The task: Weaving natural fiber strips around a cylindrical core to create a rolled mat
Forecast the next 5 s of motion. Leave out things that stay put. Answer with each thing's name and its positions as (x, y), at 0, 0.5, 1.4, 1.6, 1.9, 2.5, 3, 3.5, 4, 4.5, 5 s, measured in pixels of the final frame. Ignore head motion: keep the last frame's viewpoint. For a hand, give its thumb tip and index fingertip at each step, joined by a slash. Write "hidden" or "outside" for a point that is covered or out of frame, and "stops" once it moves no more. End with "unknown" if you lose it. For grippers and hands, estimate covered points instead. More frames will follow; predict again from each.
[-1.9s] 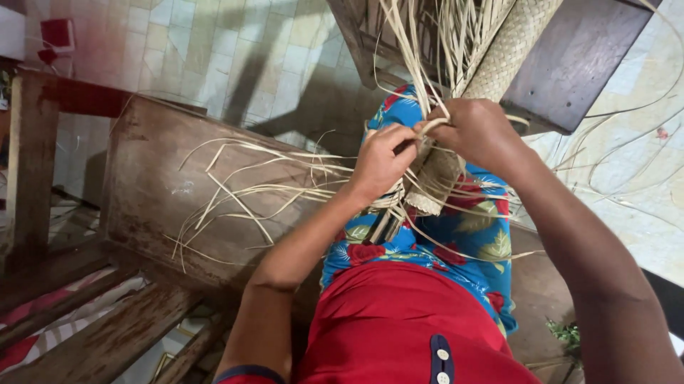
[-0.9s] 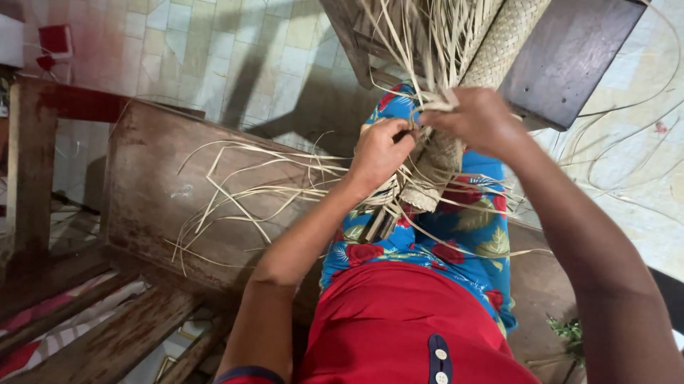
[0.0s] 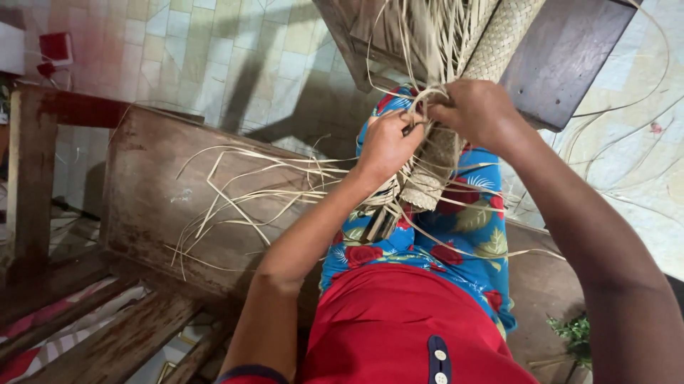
rolled woven mat with loose fiber strips: (474, 79) (469, 97) (467, 90) (468, 93) (471, 92) (481, 69) (482, 73) (483, 79) (476, 86) (470, 83) (475, 64)
left hand: (418, 126)/(423, 129) (426, 125)/(404, 138) (431, 117)/(419, 130) (431, 122)/(419, 131) (430, 120)/(426, 121) (432, 111)/(434, 102) (430, 73)/(439, 65) (378, 3)/outside outside/(364, 6) (412, 99)/(414, 100) (416, 95)/(416, 99)
right hand: (430, 104)/(447, 118) (455, 138)/(494, 146) (463, 114)/(484, 118) (471, 129)/(501, 129) (464, 82)/(454, 92) (443, 105)/(451, 94) (453, 142)/(457, 112) (507, 183)/(521, 162) (555, 219)/(539, 235) (524, 151)/(529, 158) (446, 98)/(442, 97)

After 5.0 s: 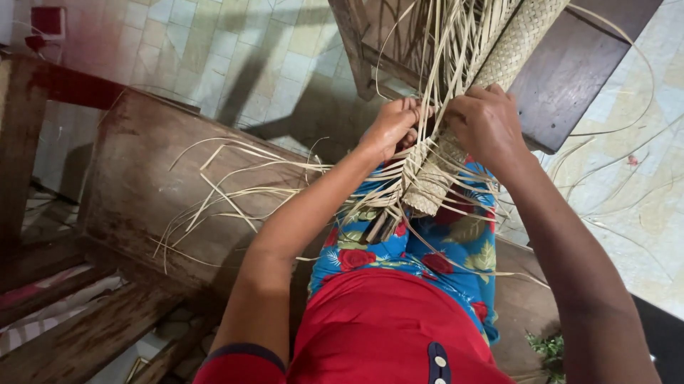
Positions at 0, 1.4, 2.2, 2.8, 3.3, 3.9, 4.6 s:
rolled woven mat with loose fiber strips: (481, 85) (467, 109) (466, 107) (463, 109) (462, 111) (457, 116) (459, 119)
left hand: (422, 110)/(421, 113) (393, 177)/(387, 196) (231, 220)/(232, 224) (381, 168)/(379, 155) (389, 157)/(388, 164) (391, 165)/(395, 160) (397, 162)/(399, 160)
right hand: (452, 115)/(448, 113) (447, 114)/(452, 103) (440, 125)/(446, 117) (438, 125)/(445, 117) (439, 124)/(445, 116) (397, 144)/(407, 145) (414, 170)/(435, 170)

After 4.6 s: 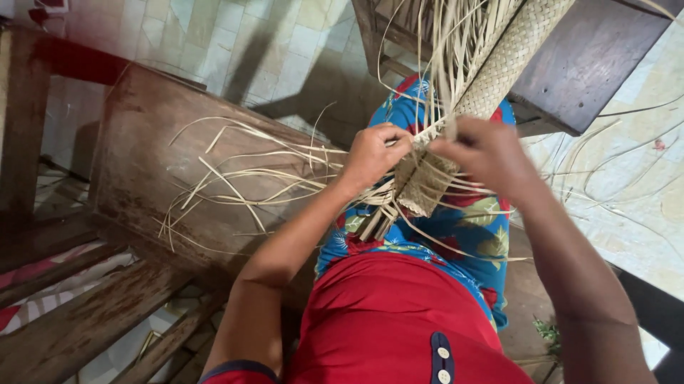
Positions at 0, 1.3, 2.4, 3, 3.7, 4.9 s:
left hand: (411, 142)/(413, 141) (417, 137)/(412, 138) (430, 134)/(419, 136) (425, 117)/(421, 126) (436, 121)/(427, 125) (442, 116)/(438, 113)
right hand: (430, 151)/(452, 151) (436, 138)/(451, 141) (450, 98)/(456, 118) (473, 95)/(472, 99) (466, 89)/(458, 90) (480, 89)/(480, 106)

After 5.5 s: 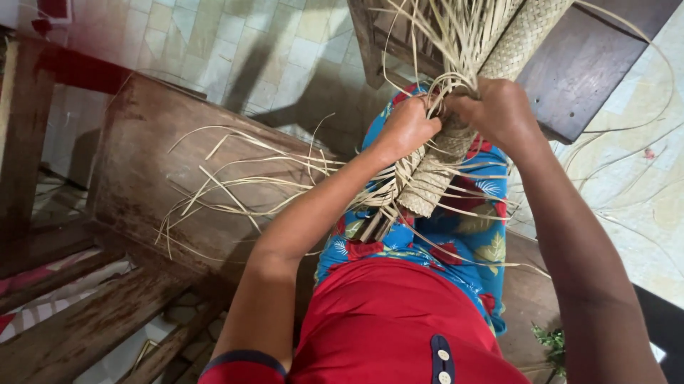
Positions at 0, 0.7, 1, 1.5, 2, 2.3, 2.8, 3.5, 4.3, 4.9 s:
rolled woven mat with loose fiber strips: (478, 94) (490, 87) (490, 76) (487, 86) (481, 93) (481, 86) (480, 80) (475, 95) stops
left hand: (440, 121)/(440, 116) (450, 112)/(446, 110) (415, 12)/(418, 20) (372, 3)/(373, 16) (411, 123)/(416, 113) (417, 126)/(406, 113) (408, 110)/(416, 96) (400, 146)/(396, 168) (264, 168)/(261, 134) (403, 141)/(401, 143)
right hand: (447, 107)/(462, 113) (440, 150)/(462, 116) (461, 181)/(482, 150) (532, 220)/(532, 237) (542, 144)/(543, 137) (461, 120)/(460, 114) (445, 112)/(446, 109) (461, 103)/(454, 98) (440, 119)/(442, 112) (439, 118)/(444, 111)

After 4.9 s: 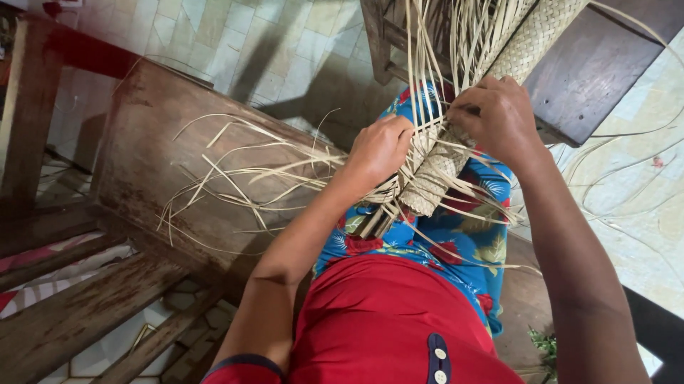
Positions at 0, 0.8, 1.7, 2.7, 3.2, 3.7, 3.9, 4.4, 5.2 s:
rolled woven mat with loose fiber strips: (486, 94) (488, 95) (536, 111) (576, 161) (512, 93) (506, 86) (497, 94) (500, 95) (503, 87)
left hand: (411, 136)/(409, 139) (409, 137)/(414, 140) (457, 163)/(452, 168) (501, 184)/(496, 187) (449, 140)/(444, 133) (440, 124)/(436, 126) (441, 129)/(438, 128) (441, 124)/(440, 128) (448, 122)/(442, 125)
right hand: (449, 115)/(454, 107) (432, 144)/(437, 142) (480, 145)/(476, 147) (507, 201)/(516, 204) (474, 94)/(473, 95) (464, 121)/(475, 128) (451, 144)/(470, 131) (466, 75)/(474, 88) (466, 111)/(484, 114)

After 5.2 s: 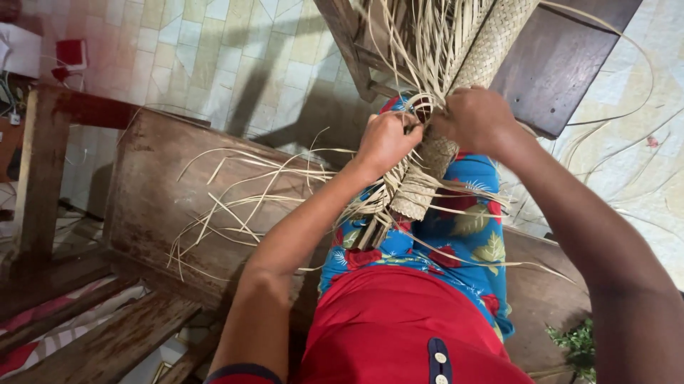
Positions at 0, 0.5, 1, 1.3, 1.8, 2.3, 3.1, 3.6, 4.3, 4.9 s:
rolled woven mat with loose fiber strips: (465, 91) (460, 98) (458, 104) (458, 102) (458, 104) (459, 105) (459, 101) (460, 103) (461, 106) (460, 93)
left hand: (420, 130)/(416, 133) (417, 125)/(415, 132) (422, 122)/(415, 131) (423, 125)/(409, 123) (431, 123)/(421, 125) (418, 119)/(412, 122) (437, 113)/(425, 97) (389, 64)/(392, 65) (294, 61)/(298, 84) (407, 82)/(403, 95)
right hand: (434, 118)/(452, 118) (426, 104)/(453, 115) (453, 124)/(480, 121) (452, 103)/(456, 120) (445, 85)/(444, 86) (434, 107)/(460, 115) (454, 104)/(473, 81) (432, 167)/(464, 138) (530, 225)/(557, 212) (434, 119)/(430, 112)

